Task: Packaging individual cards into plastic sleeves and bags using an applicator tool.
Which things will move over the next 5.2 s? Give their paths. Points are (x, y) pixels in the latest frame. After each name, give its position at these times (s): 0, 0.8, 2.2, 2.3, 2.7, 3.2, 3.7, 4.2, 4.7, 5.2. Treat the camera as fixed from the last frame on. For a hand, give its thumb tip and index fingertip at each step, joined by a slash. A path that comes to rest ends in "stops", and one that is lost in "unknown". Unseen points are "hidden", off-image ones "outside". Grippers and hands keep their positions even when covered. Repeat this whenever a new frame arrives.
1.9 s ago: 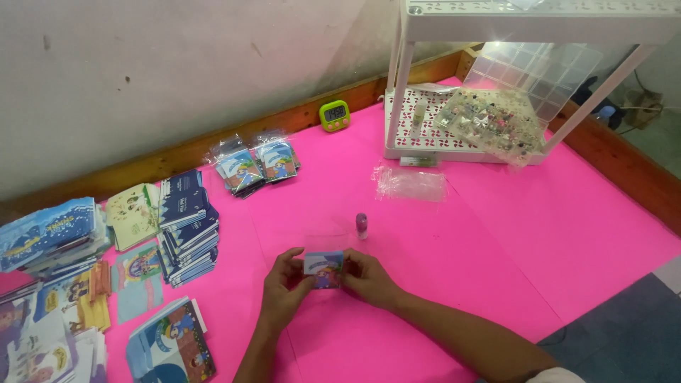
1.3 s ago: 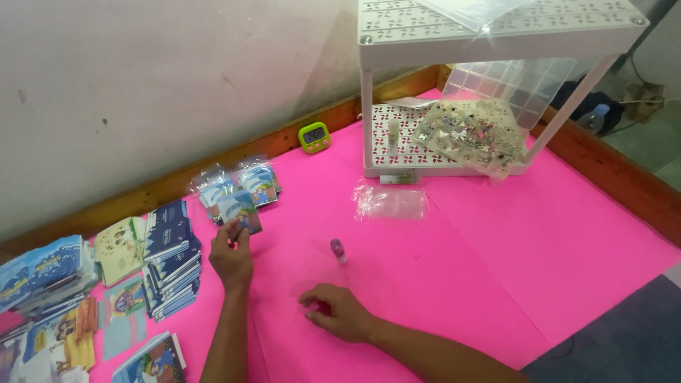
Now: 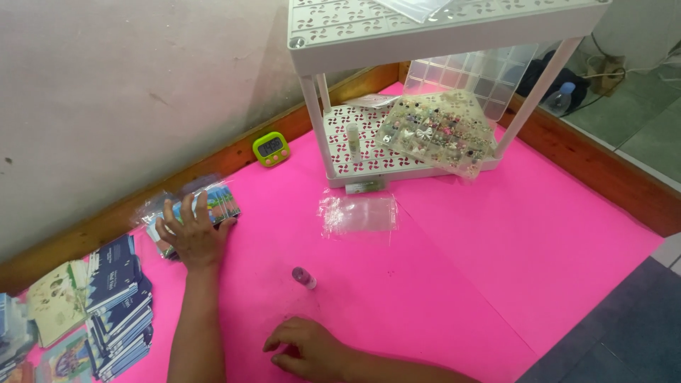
illustrated folding card envelope: outside outside outside outside (255, 374) (260, 378) (264, 380) outside (269, 380) (266, 381)
left hand: (238, 214)/(201, 196) (242, 275)/(200, 253) (181, 373)/(170, 360) (195, 369)/(189, 350) (242, 345)/(236, 329) (244, 340)/(243, 327) (251, 341)/(256, 326) (252, 346)/(263, 321) (259, 343)/(264, 324) (252, 347)/(258, 318)
right hand: (273, 359)/(266, 351) (275, 356)/(268, 350) (283, 334)/(275, 323) (287, 331)/(272, 327) (288, 324)/(284, 314) (287, 332)/(281, 329) (289, 332)/(285, 329) (287, 333)/(281, 334) (298, 339)/(286, 335) (297, 339)/(286, 334)

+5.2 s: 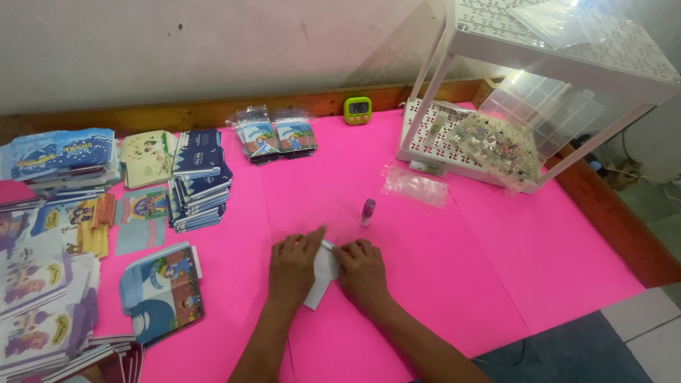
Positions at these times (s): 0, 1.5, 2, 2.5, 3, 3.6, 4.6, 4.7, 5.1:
illustrated folding card envelope: (322, 273) (314, 260) (321, 267) (324, 270) (322, 275) (316, 280) (324, 268) stops
purple glue stick: (367, 212) (367, 212) (368, 211) (350, 228) (329, 240) (311, 240) (337, 227) (339, 227) (355, 238)
left hand: (306, 251)/(322, 229) (291, 243)/(297, 235) (301, 248)/(305, 232) (304, 248)/(300, 223) (313, 256)/(299, 217) (318, 253)/(297, 215) (315, 257)/(298, 216) stops
right hand: (344, 259)/(335, 253) (347, 249)/(339, 245) (358, 222)/(388, 196) (352, 233)/(352, 217) (334, 245)/(338, 227) (314, 237)/(302, 221) (339, 226)/(336, 206) (339, 229)/(334, 209) (353, 246)/(343, 228)

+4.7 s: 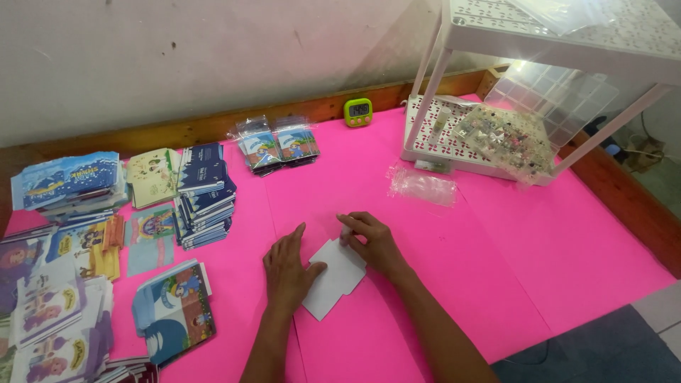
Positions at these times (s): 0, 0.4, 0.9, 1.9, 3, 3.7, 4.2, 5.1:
purple glue stick: (345, 234) (361, 246) (380, 253) (365, 218) stops
left hand: (322, 265)/(303, 226) (322, 266)/(306, 229) (319, 262)/(316, 249) (312, 263)/(323, 245) (321, 262)/(338, 246) (324, 261)/(339, 243) (321, 263)/(325, 245) (322, 265)/(309, 251)
right hand: (345, 237)/(338, 217) (360, 253)/(349, 236) (372, 256)/(379, 242) (366, 219)/(370, 219) (354, 292)/(354, 269) (350, 291)/(351, 265) (350, 258)/(359, 266) (349, 259)/(350, 253)

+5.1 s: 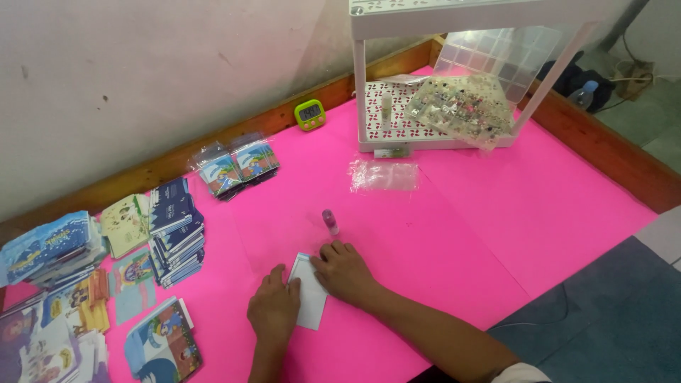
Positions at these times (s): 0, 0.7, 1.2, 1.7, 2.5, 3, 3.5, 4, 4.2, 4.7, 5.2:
illustrated folding card envelope: (309, 292) (314, 289) (318, 282) (315, 270) (311, 268) (310, 275) (302, 279) (298, 275) (292, 281) (298, 283) (302, 257)
left hand: (293, 279)/(282, 267) (285, 312)/(297, 286) (299, 299)/(300, 285) (291, 276)/(292, 275) (301, 272)/(286, 250) (299, 272)/(276, 243) (266, 267)/(238, 242) (281, 266)/(281, 265) (283, 267)/(281, 265) (269, 263)/(281, 257) (290, 270)/(282, 248)
right hand: (319, 268)/(319, 262) (317, 260)/(317, 259) (318, 259)/(314, 257) (335, 249)/(318, 237) (322, 266)/(317, 248) (315, 264)/(317, 250) (314, 269)/(314, 257) (309, 262)/(306, 280) (318, 259)/(319, 273) (313, 273)/(313, 279) (313, 274)/(309, 266)

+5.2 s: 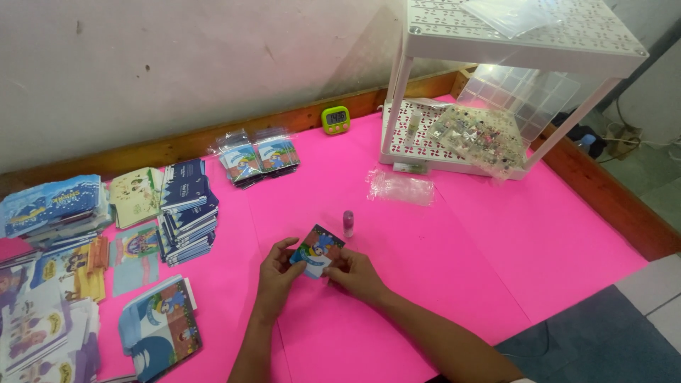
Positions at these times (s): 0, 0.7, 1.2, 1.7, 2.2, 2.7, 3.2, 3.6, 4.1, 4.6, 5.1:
illustrated folding card envelope: (317, 252) (300, 250) (311, 257) (306, 260) (310, 260) (314, 265) (312, 269) (314, 269) (301, 257) (294, 264) (300, 270)
clear plastic sleeve: hidden (400, 192) (328, 252) (324, 290) (324, 286) (326, 279) (328, 287) (335, 310) (339, 299) stops
left hand: (305, 263)/(299, 240) (297, 259)/(275, 229) (304, 266)/(311, 255) (304, 257)/(306, 259) (301, 254)/(304, 258) (316, 265)/(317, 264) (307, 269)/(306, 271) (311, 272)/(309, 273) (296, 262)/(288, 237) (291, 261)/(276, 231) (299, 267)/(289, 235)
right hand: (326, 270)/(322, 262) (400, 212)/(400, 213) (351, 249)/(343, 251) (331, 263)/(330, 248) (324, 280)/(324, 273) (341, 255)/(347, 260) (380, 230)/(335, 262) (352, 242)/(328, 274) (327, 279)/(325, 274) stops

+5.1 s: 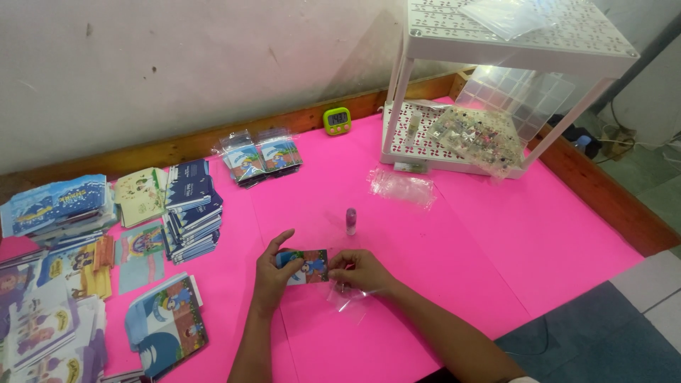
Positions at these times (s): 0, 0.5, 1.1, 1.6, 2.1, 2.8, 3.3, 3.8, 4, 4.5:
illustrated folding card envelope: (304, 267) (308, 270) (310, 277) (313, 282) (314, 252) (321, 260) (324, 267) (333, 273) (330, 269) (335, 276)
clear plastic sleeve: (347, 296) (342, 287) (349, 292) (351, 292) (339, 288) (337, 282) (336, 281) (334, 275) stops
left hand: (303, 264)/(293, 233) (308, 269)/(301, 236) (309, 273)/(308, 239) (313, 277)/(314, 243) (297, 253)/(294, 235) (300, 253)/(301, 241) (302, 256)/(307, 248) (319, 267)/(318, 257) (310, 259)/(307, 255) (317, 263)/(316, 257)
right hand: (331, 275)/(329, 267) (332, 270)/(330, 267) (331, 265)/(329, 266) (333, 270)/(329, 268) (330, 253)/(328, 254) (329, 276)/(324, 266) (328, 276)/(323, 264) (324, 273)/(324, 254) (326, 280)/(323, 265) (328, 282)/(327, 269)

